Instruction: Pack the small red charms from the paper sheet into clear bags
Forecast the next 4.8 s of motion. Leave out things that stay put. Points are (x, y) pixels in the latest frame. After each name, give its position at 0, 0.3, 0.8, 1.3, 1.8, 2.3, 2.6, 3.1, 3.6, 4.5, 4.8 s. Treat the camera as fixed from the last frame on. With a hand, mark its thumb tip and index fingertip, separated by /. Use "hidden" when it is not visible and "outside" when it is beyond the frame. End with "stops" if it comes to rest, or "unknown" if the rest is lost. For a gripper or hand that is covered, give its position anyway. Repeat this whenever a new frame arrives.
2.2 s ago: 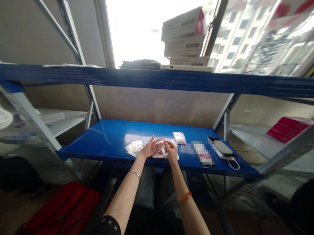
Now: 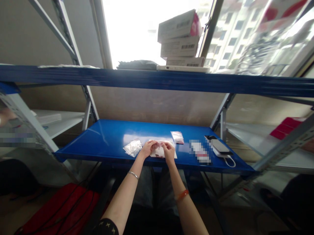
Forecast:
small clear zip bag: (159, 149) (159, 150) (159, 150) (159, 151) (159, 151) (159, 151) (159, 152) (158, 151) (158, 147) (177, 137) (177, 137)
right hand: (162, 143)/(161, 144) (162, 143)/(161, 145) (161, 143)/(160, 146) (161, 143)/(160, 146) (160, 144)/(159, 144) (161, 144)/(161, 148) (161, 144)/(165, 152) (160, 144)/(165, 152) (160, 142)/(159, 142) (179, 136)/(180, 135) (178, 137)/(179, 137)

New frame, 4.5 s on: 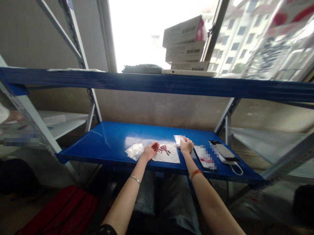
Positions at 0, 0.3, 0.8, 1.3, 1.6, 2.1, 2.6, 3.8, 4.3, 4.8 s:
small clear zip bag: hidden hidden hidden hidden hidden (134, 149) (134, 149) (159, 156) (162, 157) (164, 159)
left hand: (155, 143)/(156, 143) (155, 143)/(156, 143) (155, 143)/(156, 143) (156, 143)/(156, 143) (149, 140)/(147, 139) (142, 147)/(139, 140) (138, 148)/(138, 140) (159, 158)/(163, 159) (161, 159)/(163, 159) (162, 163)/(166, 157)
right hand: (182, 140)/(183, 139) (181, 141)/(182, 141) (183, 143)/(182, 143) (173, 146)/(174, 148) (170, 150)/(171, 151) (172, 148)/(171, 149) (177, 146)/(178, 150) (170, 160)/(176, 170) (174, 156)/(174, 170) (169, 159)/(168, 163)

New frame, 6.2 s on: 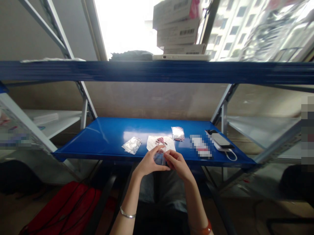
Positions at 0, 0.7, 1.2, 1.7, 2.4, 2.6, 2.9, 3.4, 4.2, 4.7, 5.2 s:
small clear zip bag: (163, 157) (165, 154) (163, 155) (163, 155) (162, 154) (162, 154) (162, 154) (162, 153) (161, 148) (161, 145) (159, 149)
left hand: (170, 170)/(166, 147) (166, 156)/(166, 151) (162, 152)/(165, 153) (163, 155)/(165, 152) (163, 152)/(166, 154) (161, 151)/(165, 153) (161, 154)/(165, 153) (162, 153)/(164, 156) (156, 149)/(158, 151) (161, 150)/(162, 150) (157, 156)/(162, 142)
right hand: (165, 153)/(166, 159) (167, 151)/(167, 154) (164, 150)/(165, 154) (165, 151)/(165, 155) (164, 150)/(164, 155) (163, 150)/(164, 155) (164, 151)/(164, 155) (164, 153)/(164, 157) (163, 152)/(163, 155) (164, 150)/(163, 149) (160, 155)/(162, 146)

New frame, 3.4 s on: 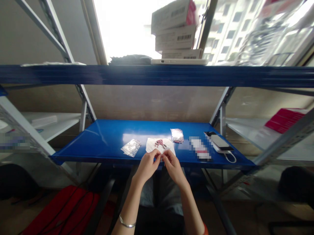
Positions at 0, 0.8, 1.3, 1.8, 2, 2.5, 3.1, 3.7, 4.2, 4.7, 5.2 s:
small clear zip bag: (161, 155) (160, 150) (160, 148) (159, 151) (158, 152) (150, 148) (151, 140) (151, 142) stops
left hand: (161, 156)/(163, 158) (155, 151)/(157, 154) (160, 152)/(161, 152) (156, 158)/(161, 144) (157, 164)/(163, 149) (153, 150)/(149, 142) (148, 134)/(152, 135) (149, 135)/(154, 136) stops
right hand: (163, 155)/(163, 159) (162, 154)/(162, 158) (163, 152)/(162, 152) (159, 157)/(161, 149) (158, 160)/(158, 151) (167, 150)/(166, 148) (157, 145)/(158, 145) (157, 131)/(158, 134) (157, 146)/(158, 146) (157, 146)/(157, 147) (156, 133)/(157, 136)

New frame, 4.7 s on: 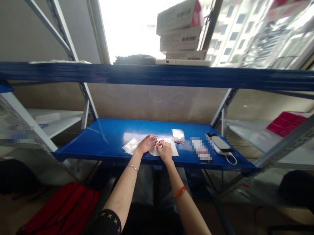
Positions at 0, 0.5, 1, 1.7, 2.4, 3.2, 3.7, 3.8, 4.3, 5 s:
right hand: (158, 146)/(158, 147) (158, 133)/(158, 136) (162, 144)/(161, 144) (163, 137)/(162, 140) (158, 143)/(158, 143) (162, 136)/(162, 139) (161, 137)/(161, 139) (161, 141)/(160, 142) (159, 144)/(159, 145) (161, 141)/(161, 143)

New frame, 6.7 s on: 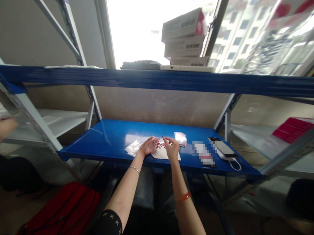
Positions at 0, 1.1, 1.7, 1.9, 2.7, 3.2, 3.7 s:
small clear zip bag: (154, 144) (159, 151) (161, 152) stops
left hand: (153, 137)/(158, 139) (153, 141)/(165, 144) (157, 141)/(158, 144) (157, 142)/(156, 143) (158, 144)/(157, 144) (159, 145)/(158, 145) (160, 146)/(161, 147)
right hand: (165, 137)/(164, 139) (162, 146)/(160, 146) (167, 145)/(166, 147) (167, 146)/(166, 147) (169, 147)/(168, 148) (170, 147)/(169, 148) (168, 148)/(166, 148)

